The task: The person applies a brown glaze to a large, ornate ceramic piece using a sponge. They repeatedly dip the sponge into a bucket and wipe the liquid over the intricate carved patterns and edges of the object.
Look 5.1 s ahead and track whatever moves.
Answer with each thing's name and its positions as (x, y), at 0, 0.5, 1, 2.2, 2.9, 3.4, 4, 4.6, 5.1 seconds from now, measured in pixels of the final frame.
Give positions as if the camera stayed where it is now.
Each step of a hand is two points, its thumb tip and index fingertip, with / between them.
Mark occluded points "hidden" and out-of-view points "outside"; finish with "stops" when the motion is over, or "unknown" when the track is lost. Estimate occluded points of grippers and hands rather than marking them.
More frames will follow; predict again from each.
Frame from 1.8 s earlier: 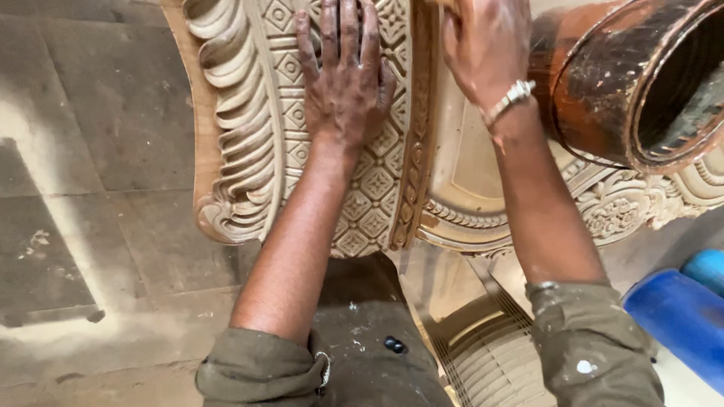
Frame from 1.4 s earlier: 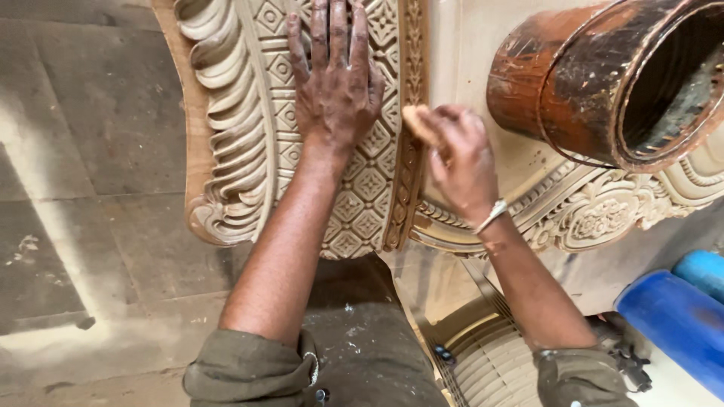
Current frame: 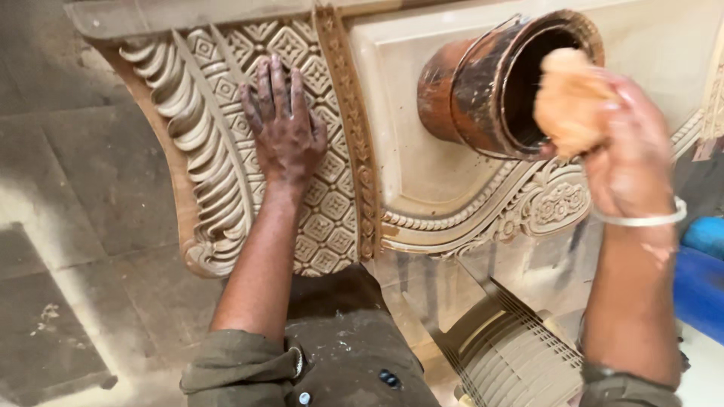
orange sponge: (571, 102) (537, 104) (374, 73) (122, 15) (166, 38) (77, 27) (170, 62) (179, 49) (172, 54)
left hand: (314, 115)/(291, 69) (317, 115)/(293, 69) (309, 133)/(290, 80) (222, 185)/(229, 149) (181, 178)/(141, 122) (167, 169)/(123, 118) (176, 163)/(128, 116) stops
right hand: (594, 109)/(577, 82) (555, 105)/(539, 90) (384, 83)/(393, 42) (157, 33)/(118, 8) (167, 45)/(155, 36) (98, 43)/(82, 28) (166, 78)/(163, 66) (159, 65)/(172, 55) (169, 73)/(167, 62)

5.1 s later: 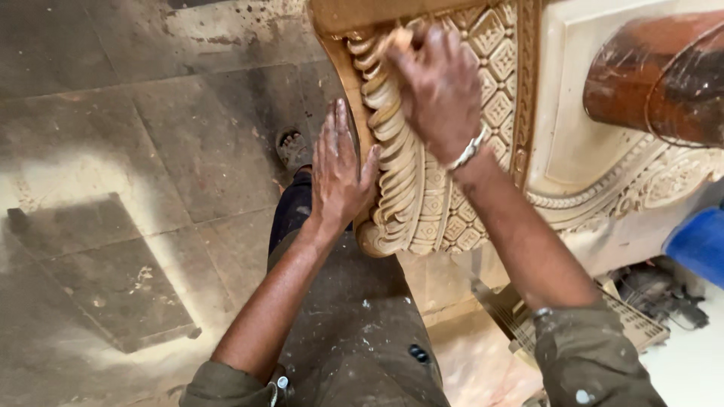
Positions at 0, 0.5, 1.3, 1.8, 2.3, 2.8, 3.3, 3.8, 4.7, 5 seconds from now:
orange sponge: (400, 42) (399, 65) (389, 86) (412, 99) (387, 124) (410, 97) (398, 130) (388, 159) (406, 140) (418, 141)
left hand: (375, 146)/(339, 102) (378, 148)/(341, 106) (384, 148)/(342, 103) (392, 165)/(340, 121) (403, 170)/(342, 138) (400, 168)/(341, 140) (404, 168)/(343, 140) (403, 171)/(344, 146) stops
right hand: (394, 61)/(391, 49) (398, 84)/(391, 66) (397, 103)/(382, 87) (422, 113)/(405, 100) (396, 137)/(384, 123) (414, 105)/(410, 88) unknown

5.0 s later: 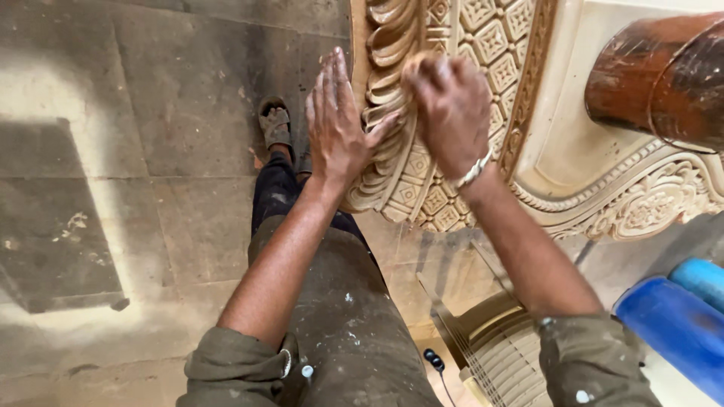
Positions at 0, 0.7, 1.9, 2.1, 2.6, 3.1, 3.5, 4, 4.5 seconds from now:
orange sponge: (419, 68) (416, 81) (378, 122) (435, 89) (423, 85) (417, 107) outside outside outside
left hand: (398, 116)/(336, 53) (392, 149)/(335, 92) (389, 145)/(336, 94) (395, 148)/(335, 92) (396, 149)/(338, 93) (395, 149)/(338, 92) (407, 155)/(382, 102) (466, 145)/(495, 79) (468, 89)/(504, 51)
right hand: (408, 78)/(405, 65) (403, 91)/(406, 77) (380, 116)/(377, 108) (419, 86)/(414, 67) (418, 96)/(420, 87) (428, 115)/(419, 102) outside (719, 96)/(718, 84) outside

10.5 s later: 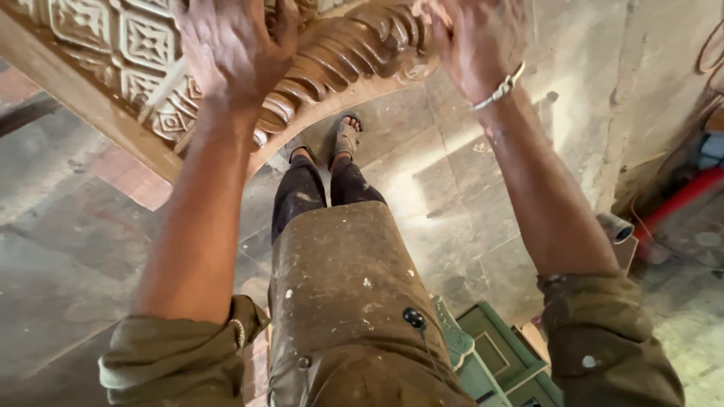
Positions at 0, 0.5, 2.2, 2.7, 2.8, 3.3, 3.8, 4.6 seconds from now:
orange sponge: (428, 14) (445, 15) (350, 107) (387, 82) (369, 86) (310, 106) (322, 98) (106, 14)
left hand: (304, 14)/outside (289, 4)/outside unknown
right hand: (434, 17)/outside (438, 13)/outside (350, 125)/(329, 106) (390, 79)/(397, 38) (376, 76)/(374, 43) (312, 105)/(303, 94) (308, 101)/(310, 82) (124, 39)/(77, 10)

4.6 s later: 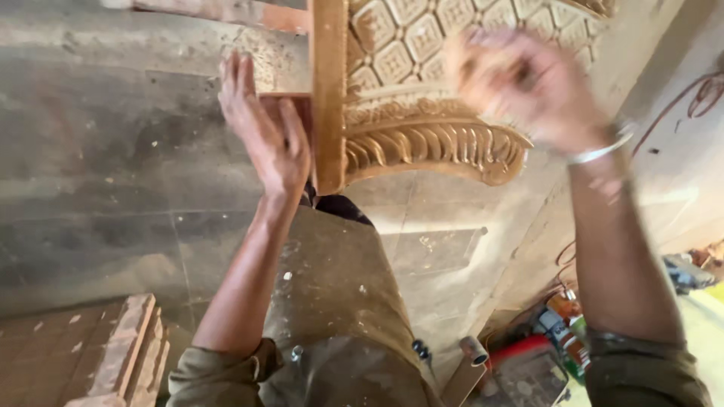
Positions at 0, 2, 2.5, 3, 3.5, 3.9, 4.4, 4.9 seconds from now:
orange sponge: (481, 74) outside (470, 99) (410, 107) (352, 125) (352, 125) (368, 107) (409, 109)
left hand: (282, 95)/(243, 61) (367, 147)/(341, 107) (340, 158)/(307, 121) (332, 163)/(299, 128) (337, 167)/(300, 131) (341, 168)/(307, 134) (347, 168)/(315, 134) (362, 165)/(337, 133)
right hand: (472, 87)/(464, 59) outside (456, 98)/(457, 89) (403, 111)/(399, 103) (358, 123)/(354, 114) (360, 123)/(357, 113) (383, 107)/(376, 102) (419, 107)/(409, 102)

